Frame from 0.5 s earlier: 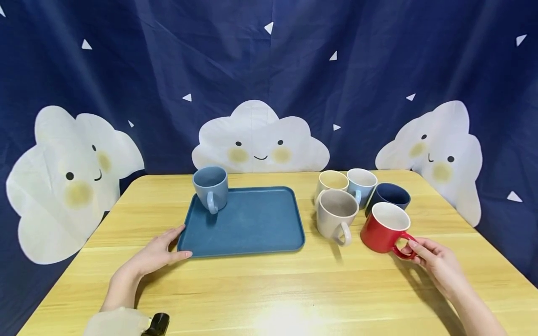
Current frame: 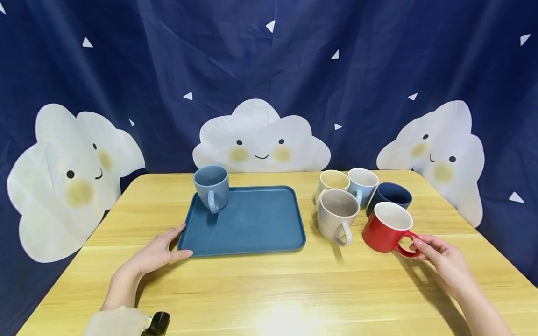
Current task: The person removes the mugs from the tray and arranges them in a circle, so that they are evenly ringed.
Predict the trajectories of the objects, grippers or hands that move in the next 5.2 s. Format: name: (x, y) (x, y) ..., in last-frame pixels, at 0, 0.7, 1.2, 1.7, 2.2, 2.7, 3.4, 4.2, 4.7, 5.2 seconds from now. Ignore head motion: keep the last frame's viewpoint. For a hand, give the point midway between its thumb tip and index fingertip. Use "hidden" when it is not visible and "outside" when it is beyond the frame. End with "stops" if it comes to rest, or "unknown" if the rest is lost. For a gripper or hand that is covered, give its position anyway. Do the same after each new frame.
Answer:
large gray-blue mug: (212, 188) (212, 188) (212, 188) (212, 188) (212, 188) (212, 188) (211, 190) (222, 200) (245, 193) (279, 185)
right hand: (414, 242) (417, 237) (399, 212) (306, 192) (254, 195) (222, 200) (212, 204) (235, 207) (261, 203) (301, 199)

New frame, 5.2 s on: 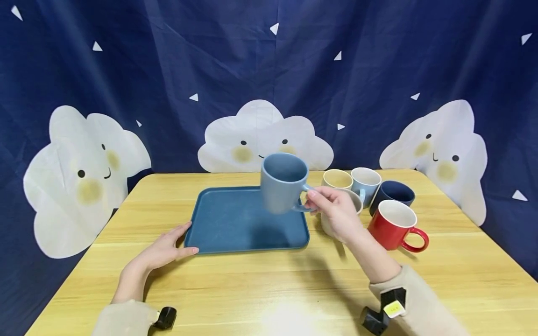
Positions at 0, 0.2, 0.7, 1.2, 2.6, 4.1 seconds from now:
large gray-blue mug: (283, 183) (301, 180) (356, 183) (390, 201) (377, 236) hidden
right hand: (305, 197) (324, 195) (384, 203) (421, 226) (400, 258) unknown

